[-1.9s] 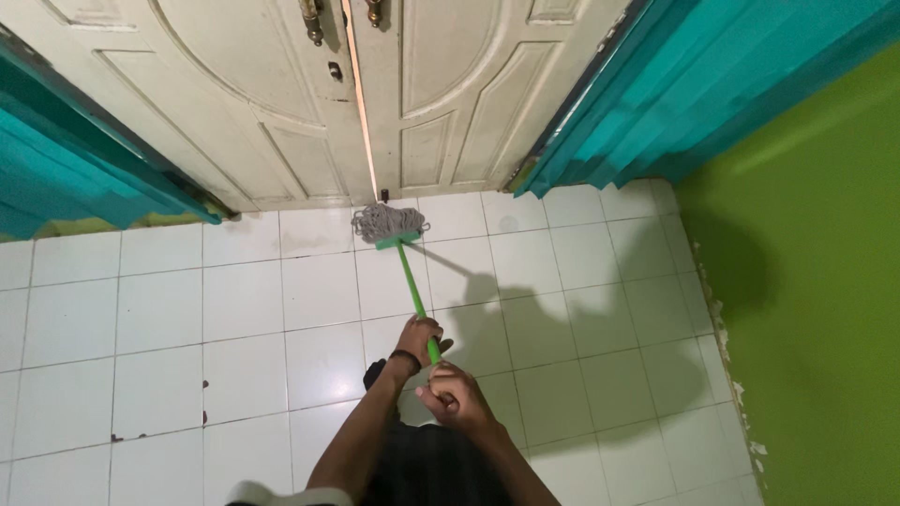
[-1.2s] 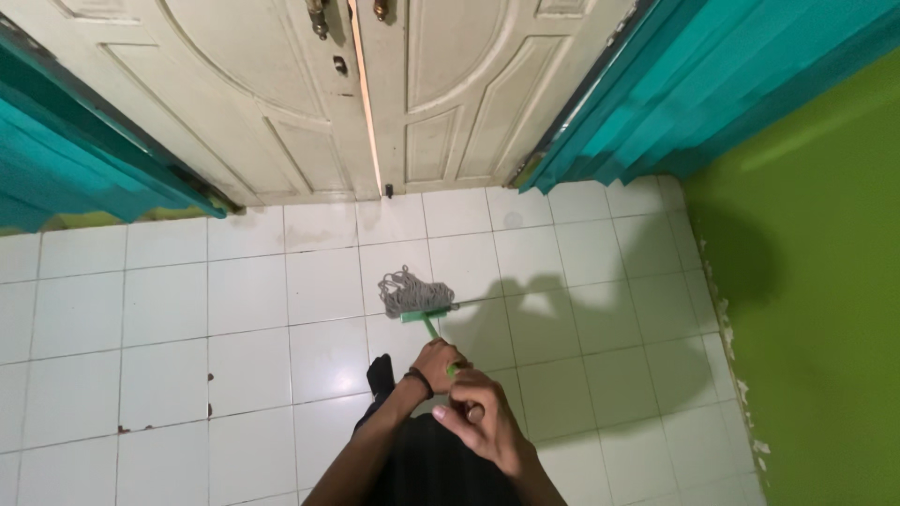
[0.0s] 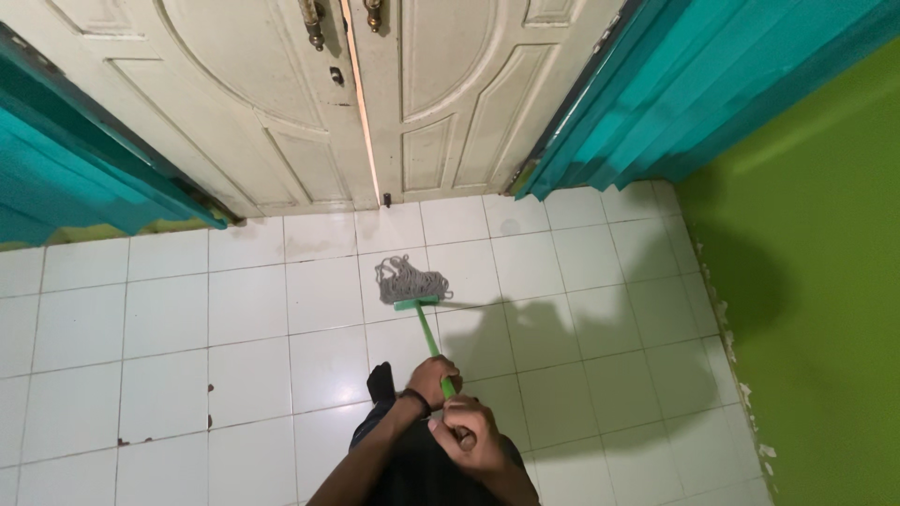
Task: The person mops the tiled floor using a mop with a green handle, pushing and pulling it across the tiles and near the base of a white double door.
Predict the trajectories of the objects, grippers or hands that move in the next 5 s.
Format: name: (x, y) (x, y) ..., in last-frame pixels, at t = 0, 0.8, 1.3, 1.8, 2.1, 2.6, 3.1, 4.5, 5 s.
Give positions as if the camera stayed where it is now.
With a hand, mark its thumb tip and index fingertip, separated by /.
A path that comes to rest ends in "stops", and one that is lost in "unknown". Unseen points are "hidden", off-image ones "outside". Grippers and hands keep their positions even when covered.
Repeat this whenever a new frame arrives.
green-handled string mop: (427, 330) (411, 301) (327, 312) (313, 268) (346, 256) (407, 262) (420, 254) (398, 280) (416, 266)
left hand: (459, 383)/(452, 386) (443, 349)/(434, 351) (379, 353)/(376, 357) (370, 305)/(362, 309) (389, 309)/(384, 311) (437, 322)/(433, 323) (438, 312)/(434, 310) (425, 342)/(429, 320) (441, 309)/(449, 291)
right hand: (432, 421)/(460, 431) (426, 382)/(451, 392) (367, 392)/(397, 386) (336, 343)/(356, 348) (343, 337)/(364, 347) (380, 331)/(397, 345) (387, 322)/(401, 332) (399, 336)/(406, 347) (438, 302)/(452, 320)

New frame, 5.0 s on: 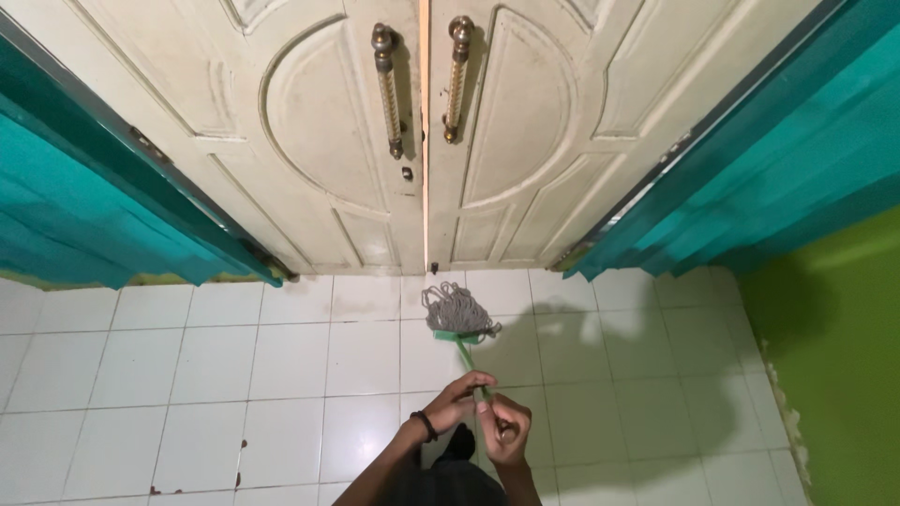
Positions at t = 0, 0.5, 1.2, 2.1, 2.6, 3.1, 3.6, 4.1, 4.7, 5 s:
green-handled string mop: (465, 357) (468, 307) (446, 298) (444, 293) (467, 299) (479, 297) (486, 307) (488, 346) (539, 327) (513, 330)
white door leaf with brass handle: (302, 110) (302, 110) (302, 110) (305, 72) (312, 78) (301, 87) (261, 123) (231, 221) stops
left hand: (484, 404)/(493, 384) (470, 316)/(483, 319) (441, 196)/(440, 187) (414, 133)/(405, 121) (410, 145)/(407, 131) (397, 184)/(396, 163) (361, 251)/(353, 239) (427, 351)/(386, 326) (571, 366)/(559, 371) (539, 370)/(528, 373)
right hand: (485, 402)/(497, 423) (474, 305)/(484, 330) (453, 228)/(458, 251) (454, 239)/(460, 266) (499, 261)/(500, 286) (514, 259)/(513, 283) (514, 283)/(517, 311) (523, 355)/(521, 376) (562, 414)/(567, 422) (530, 406)/(529, 412)

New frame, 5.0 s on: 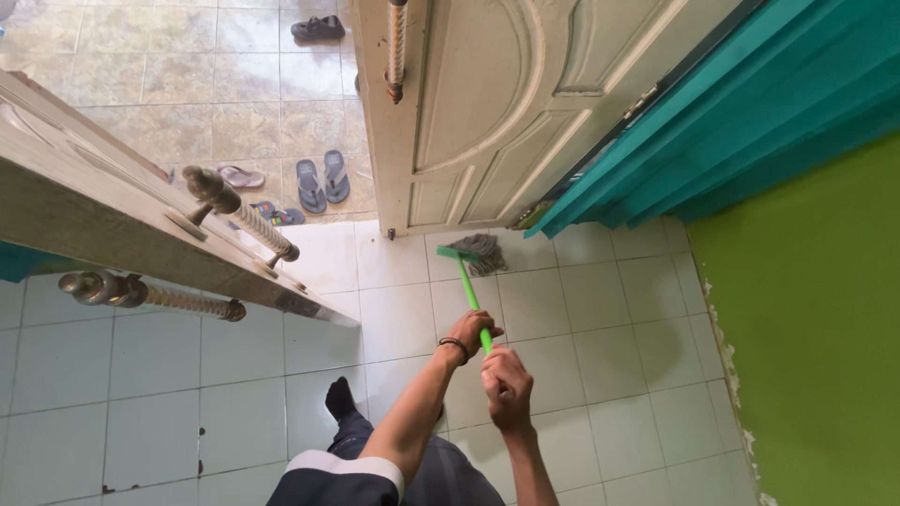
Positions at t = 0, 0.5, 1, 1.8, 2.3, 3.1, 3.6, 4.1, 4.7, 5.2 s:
green-handled string mop: (470, 291) (408, 290) (366, 311) (397, 285) (411, 301) (336, 277) (365, 297) (384, 315) (382, 297) (379, 278)
left hand: (499, 329)/(489, 333) (460, 334)/(446, 341) (431, 340)/(420, 347) (453, 310)/(444, 318) (470, 321)/(461, 338) (398, 298)/(385, 308) (446, 314)/(434, 337) (443, 340)/(433, 356) (432, 317)/(422, 331) (432, 307)/(418, 314)
right hand: (488, 369)/(489, 376) (450, 385)/(454, 394) (440, 392)/(439, 398) (470, 346)/(472, 348) (504, 387)/(510, 384) (400, 354)/(401, 359) (470, 423)/(476, 410) (441, 405)/(450, 400) (445, 361)/(447, 360) (453, 342)/(453, 343)

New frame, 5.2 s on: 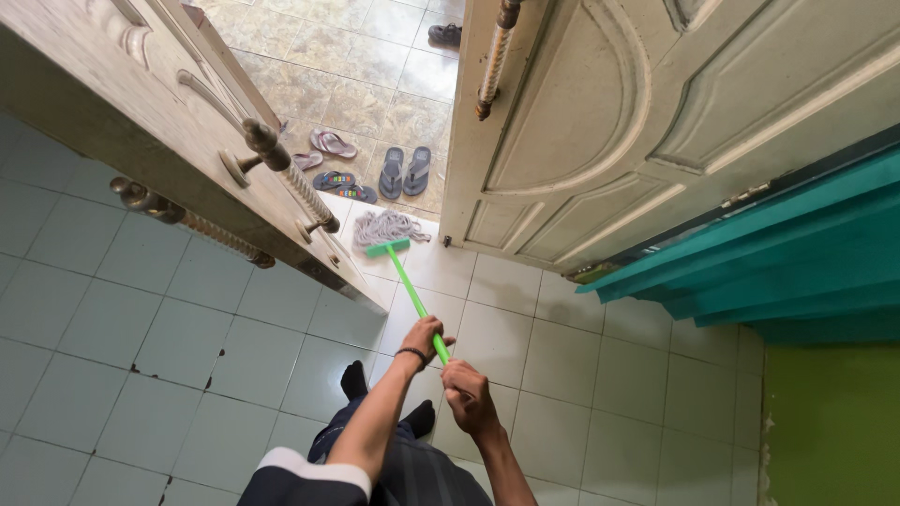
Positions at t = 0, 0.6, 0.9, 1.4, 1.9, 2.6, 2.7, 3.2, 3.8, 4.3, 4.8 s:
green-handled string mop: (412, 292) (443, 353) (427, 327) (415, 277) (411, 309) (411, 364) (407, 349) (392, 321) (403, 408) (342, 405) (317, 400)
white door leaf with brass handle: (162, 119) (162, 119) (162, 119) (162, 119) (162, 119) (162, 119) (162, 119) (162, 119) (162, 119) (162, 119) (195, 68)
left hand: (452, 338)/(437, 338) (483, 393)/(466, 399) (462, 367)/(450, 370) (464, 317)/(448, 322) (458, 357)/(443, 365) (439, 404)/(439, 403) (437, 395)/(437, 396) (423, 361)/(428, 363) (405, 436)/(430, 422) (288, 332)/(281, 301) (302, 232)/(273, 186)
right hand: (450, 389)/(449, 390) (478, 458)/(484, 457) (458, 428)/(462, 427) (449, 425)/(455, 429) (430, 500)/(437, 498) (426, 481)/(429, 484) (424, 479)/(427, 481) (430, 451)/(428, 451) outside (345, 466)/(348, 473) (311, 449)/(316, 460)

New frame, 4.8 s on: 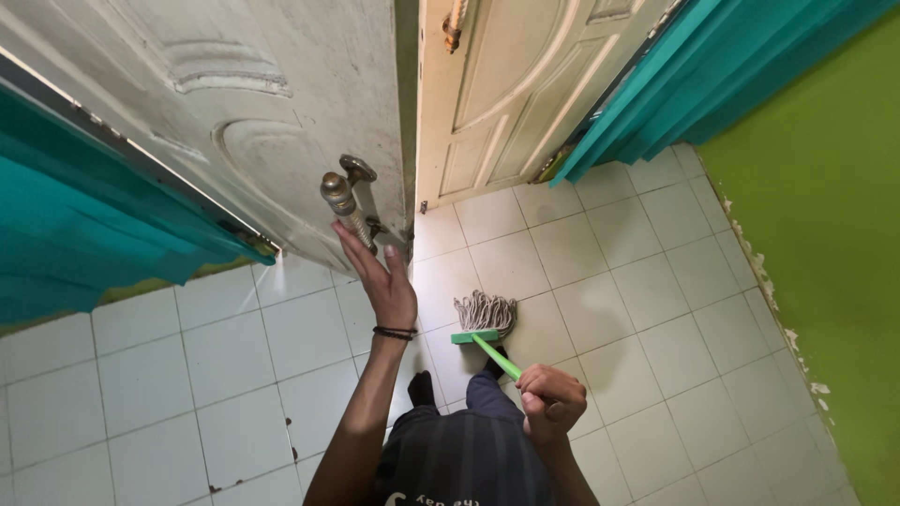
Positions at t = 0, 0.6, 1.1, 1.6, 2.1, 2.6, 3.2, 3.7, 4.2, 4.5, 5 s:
green-handled string mop: (498, 358) (497, 353) (497, 350) (490, 316) (447, 238) (441, 217) (441, 194) (438, 189) (437, 183) (436, 187) (435, 175)
white door leaf with brass handle: (246, 141) (255, 98) (256, 68) (257, 45) (201, 6) (185, 16) outside outside (162, 1) (156, 5) outside
left hand: (391, 242)/(334, 224) (451, 188)/(366, 149) (454, 150)/(368, 106) (446, 138)/(378, 82) (420, 125)/(370, 89) (413, 123)/(370, 88) (412, 127)/(376, 82) (408, 124)/(373, 75) (409, 122)/(374, 68) (409, 115)/(372, 64) (406, 110)/(369, 46)
right hand: (526, 392)/(532, 399) (528, 378)/(532, 384) (525, 363)/(530, 368) (461, 230)/(469, 244) (418, 119)/(418, 123) (406, 93)/(406, 108) (413, 92)/(409, 66) (412, 96)/(408, 67) (408, 91)/(393, 76) (408, 92)/(392, 72) (409, 84)/(387, 49)

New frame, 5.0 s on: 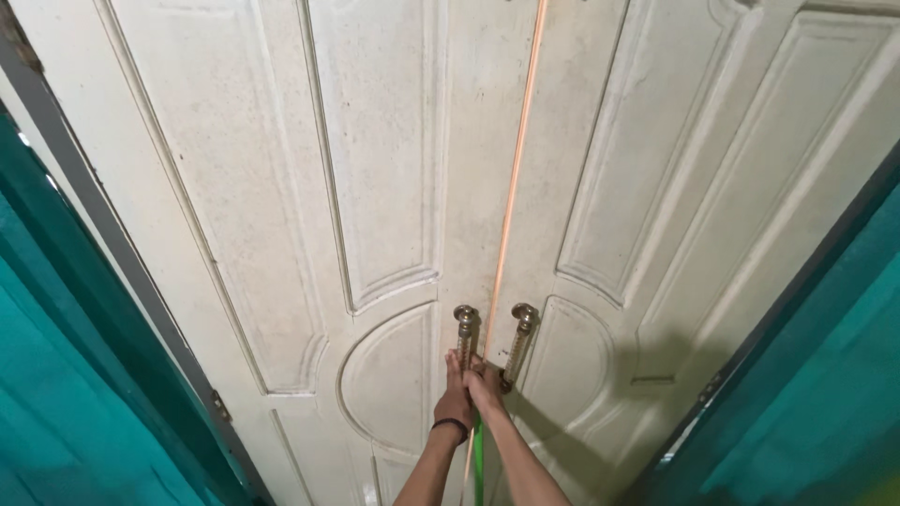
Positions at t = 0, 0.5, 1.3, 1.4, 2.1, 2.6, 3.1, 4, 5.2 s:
green-handled string mop: (478, 457) (480, 499) outside outside outside outside outside outside outside
white door leaf with brass handle: (349, 302) (361, 320) (405, 360) stops
left hand: (464, 399)/(447, 352) (470, 426)/(449, 375) outside outside outside outside outside outside outside
right hand: (469, 378)/(458, 355) (472, 412)/(486, 381) outside outside outside outside outside outside outside

